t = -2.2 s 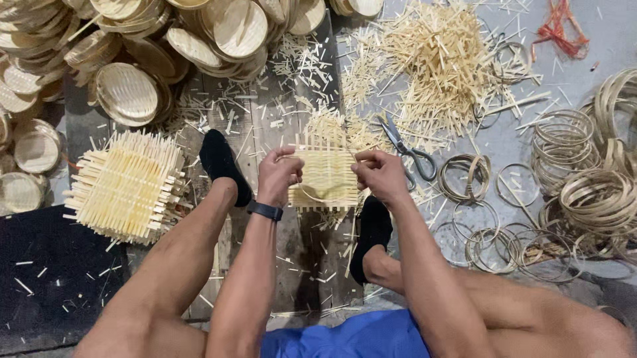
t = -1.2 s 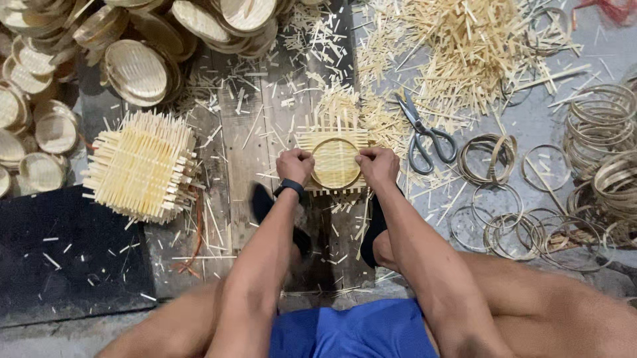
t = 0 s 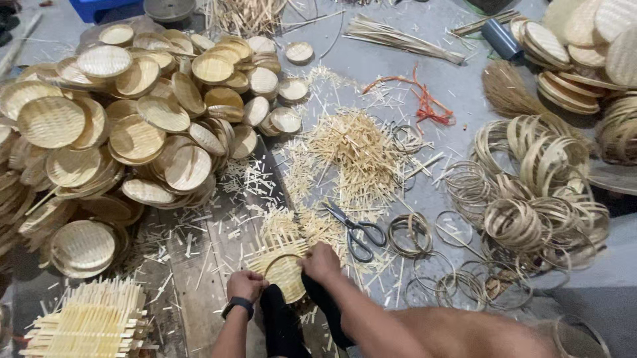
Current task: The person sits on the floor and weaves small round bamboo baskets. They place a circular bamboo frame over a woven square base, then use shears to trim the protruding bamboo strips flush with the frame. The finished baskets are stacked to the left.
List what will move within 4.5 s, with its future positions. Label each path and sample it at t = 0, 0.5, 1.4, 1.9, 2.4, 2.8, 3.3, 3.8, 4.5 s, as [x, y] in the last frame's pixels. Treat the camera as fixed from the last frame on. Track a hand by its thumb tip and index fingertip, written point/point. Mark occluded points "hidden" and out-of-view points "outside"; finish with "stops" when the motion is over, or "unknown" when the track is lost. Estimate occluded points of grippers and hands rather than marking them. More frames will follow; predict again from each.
dark metal shears: [352, 229] [352, 229] [352, 229] [352, 229] [343, 226] [346, 236] [330, 243] [324, 247] [325, 248]
woven bamboo base: [282, 270] [301, 268] [295, 276] [280, 265] [285, 268] [282, 249] [286, 256] stops
thin bamboo ring: [287, 275] [301, 271] [295, 278] [290, 273] [284, 268] [282, 250] [287, 257] stops
round wooden mold with block handle: hidden hidden hidden hidden [283, 268] [282, 250] [287, 256] stops
left hand: [264, 280]/[261, 277] [293, 251]/[290, 248] [286, 252]/[283, 261] [269, 269]/[268, 259] [285, 283]/[278, 261] [287, 265]/[282, 245] [299, 266]/[286, 249] [296, 269]/[282, 250] [293, 271]/[282, 251]
right hand: [303, 259]/[308, 260] [298, 289]/[302, 301] [302, 257]/[304, 258] [358, 208]/[362, 205] [358, 246]/[362, 230] [356, 256]/[357, 246] [336, 253]/[343, 235] [336, 254]/[340, 237] [341, 251]/[344, 241]

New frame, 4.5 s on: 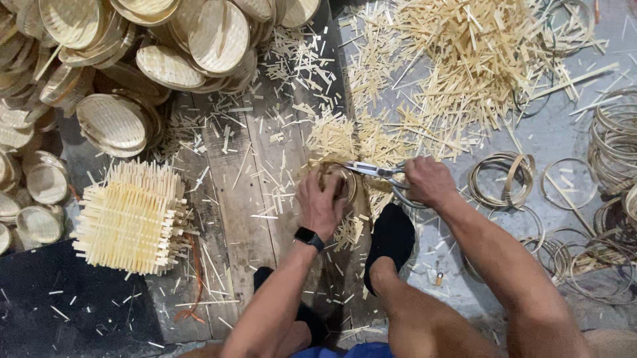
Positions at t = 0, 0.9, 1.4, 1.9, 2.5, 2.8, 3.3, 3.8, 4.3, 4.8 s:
dark metal shears: [384, 174] [383, 174] [388, 178] [383, 180] [384, 176] [377, 181] [381, 180] [422, 159] stops
woven bamboo base: [330, 183] [329, 187] [332, 186] [335, 188] [332, 190] [335, 191] [332, 193] [337, 192] [344, 204] [343, 204]
thin bamboo ring: [330, 183] [329, 187] [332, 186] [335, 188] [332, 190] [335, 191] [332, 193] [337, 192] [344, 204] [343, 204]
round wooden mold with block handle: [334, 184] [331, 188] [334, 189] [337, 190] [334, 190] [338, 192] [336, 196] [340, 194] [344, 204] [344, 204]
left hand: [337, 197]/[329, 172] [340, 198]/[335, 178] [342, 199]/[334, 177] [328, 202]/[344, 181] [338, 201]/[344, 184] [340, 201]/[351, 191] [332, 208]/[342, 200] [346, 206]/[340, 183] [328, 185]/[322, 175] [329, 183]/[323, 180]
right hand: [403, 182]/[412, 171] [397, 180]/[409, 169] [393, 190]/[410, 171] [390, 195]/[410, 176] [389, 191]/[410, 174] [389, 196]/[405, 178] [400, 192]/[408, 177] [419, 180]/[439, 166] [361, 187]/[365, 188] [360, 187]/[363, 188]

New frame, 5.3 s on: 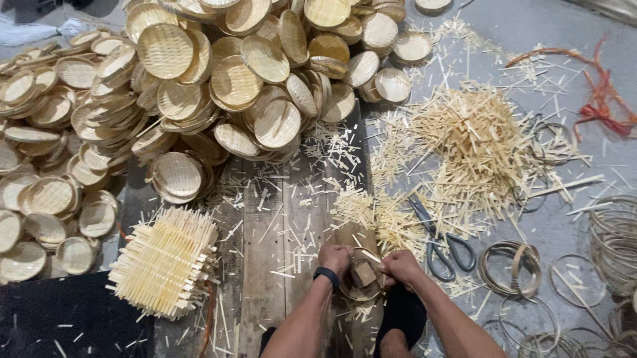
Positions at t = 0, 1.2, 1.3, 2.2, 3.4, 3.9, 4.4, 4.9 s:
woven bamboo base: [361, 275] [363, 255] [361, 259] [367, 259] outside hidden hidden hidden
thin bamboo ring: [361, 275] [363, 255] [361, 259] [367, 259] outside hidden hidden hidden
round wooden mold with block handle: [363, 273] [369, 263] [370, 264] [379, 264] [355, 252] hidden hidden hidden
woven bamboo base: [164, 262] [164, 262] [164, 262] [164, 262] [162, 252] [331, 243] [352, 248] [352, 248]
left hand: [352, 250]/[350, 250] [359, 253]/[354, 246] [357, 248]/[357, 244] [354, 242]/[356, 257] [138, 270]/[132, 276] [308, 242]/[302, 239] [334, 257]/[329, 250] [316, 251]/[294, 246]
right hand: [380, 266]/[382, 268] [361, 267]/[368, 261] [361, 265]/[368, 264] [389, 259]/[379, 263] [378, 259]/[372, 268] [377, 244]/[371, 247] [376, 253]/[381, 250] [489, 251]/[500, 252]

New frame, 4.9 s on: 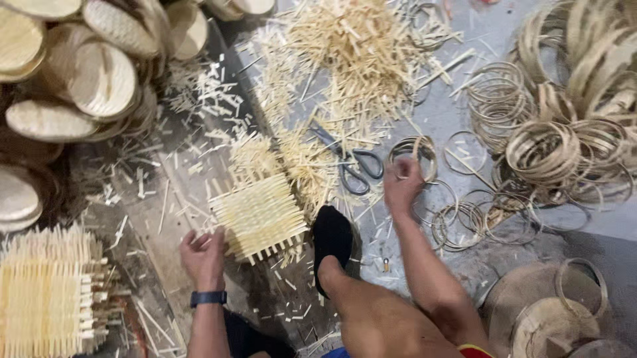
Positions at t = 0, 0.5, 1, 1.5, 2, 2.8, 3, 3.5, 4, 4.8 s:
woven bamboo base: [259, 216] [259, 216] [259, 216] [259, 216] [259, 216] [259, 216] [259, 216] [266, 200] [265, 195] [263, 196]
thin bamboo ring: [411, 159] [447, 153] [320, 357] [261, 339] [160, 249] [230, 210] [242, 208] [267, 202] stops
left hand: [219, 229]/[193, 231] [337, 327]/[349, 290] outside/[245, 355] [124, 251]/[202, 296] [60, 246]/[102, 253] [188, 194]/[193, 208] [199, 192]/[204, 195] [244, 210]/[237, 204] [241, 204]/[235, 199] [244, 205]/[237, 205]
right hand: [389, 165]/[398, 163] [452, 164]/[450, 151] [288, 313]/[261, 317] [208, 322]/[229, 315] [219, 203]/[205, 212] [253, 174]/[254, 199] [265, 191]/[268, 180] [287, 187]/[291, 179] stops

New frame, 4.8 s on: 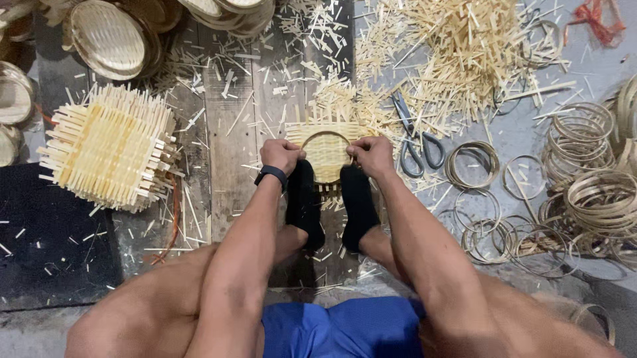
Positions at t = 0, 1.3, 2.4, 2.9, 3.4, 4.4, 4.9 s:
dark metal shears: [413, 136] [413, 136] [407, 138] [406, 175] [415, 164] [394, 148] [394, 146]
round wooden mold with block handle: hidden hidden [349, 152] [351, 147] [339, 134] [347, 141] [349, 144]
woven bamboo base: [324, 152] [331, 158] [345, 154] [347, 151] [335, 137] [343, 144] [343, 147]
thin bamboo ring: [325, 157] [331, 160] [345, 154] [347, 150] [335, 136] [344, 143] [344, 146]
left hand: [302, 154]/[296, 151] [331, 131]/[328, 134] [337, 175]/[346, 146] [339, 166]/[351, 141] [336, 150]/[333, 125] [345, 161]/[348, 134] [352, 157]/[335, 131]
right hand: [350, 150]/[353, 147] [349, 138]/[353, 141] [415, 163]/[427, 146] [421, 173]/[420, 170] [412, 181]/[424, 173] [400, 157]/[415, 149] [398, 156]/[413, 143]

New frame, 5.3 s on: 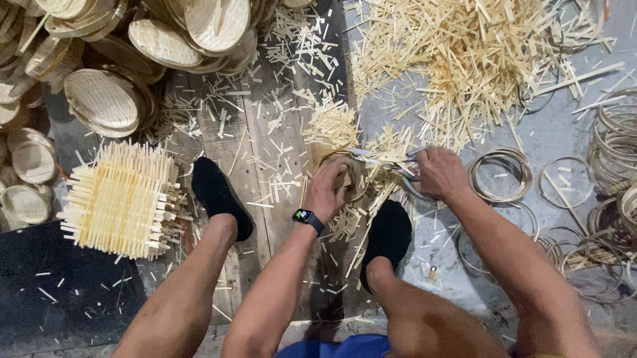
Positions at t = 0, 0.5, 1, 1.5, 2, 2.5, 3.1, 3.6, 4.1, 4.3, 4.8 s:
dark metal shears: [396, 166] [388, 163] [383, 165] [376, 168] [374, 167] [427, 141] [428, 147] stops
round wooden mold with block handle: [342, 176] [341, 176] [337, 178] [337, 181] [337, 181] [341, 189] [341, 189] [341, 189] [341, 189] [344, 195] [359, 191]
woven bamboo base: [341, 176] [340, 176] [337, 178] [336, 181] [336, 181] [337, 183] [343, 192] [340, 192] [340, 189] [342, 191] [338, 179]
thin bamboo ring: [341, 176] [340, 176] [337, 178] [336, 181] [336, 181] [337, 183] [343, 192] [340, 192] [340, 189] [342, 191] [338, 179]
left hand: [341, 189]/[342, 162] [349, 184]/[348, 167] [331, 187]/[344, 165] [345, 189]/[337, 169] [333, 194]/[346, 174] [321, 164]/[309, 157] [327, 177]/[321, 177] [323, 202]/[327, 195] [327, 203]/[328, 200] [323, 204]/[324, 194] [318, 160]/[318, 176]
right hand: [405, 175]/[423, 158] [400, 173]/[420, 158] [393, 177]/[415, 165] [385, 178]/[408, 161] [390, 178]/[408, 163] [424, 171]/[447, 150] [360, 175]/[365, 177] [360, 191]/[366, 195] [360, 192]/[366, 194] [358, 198]/[368, 193] [369, 185]/[367, 187]

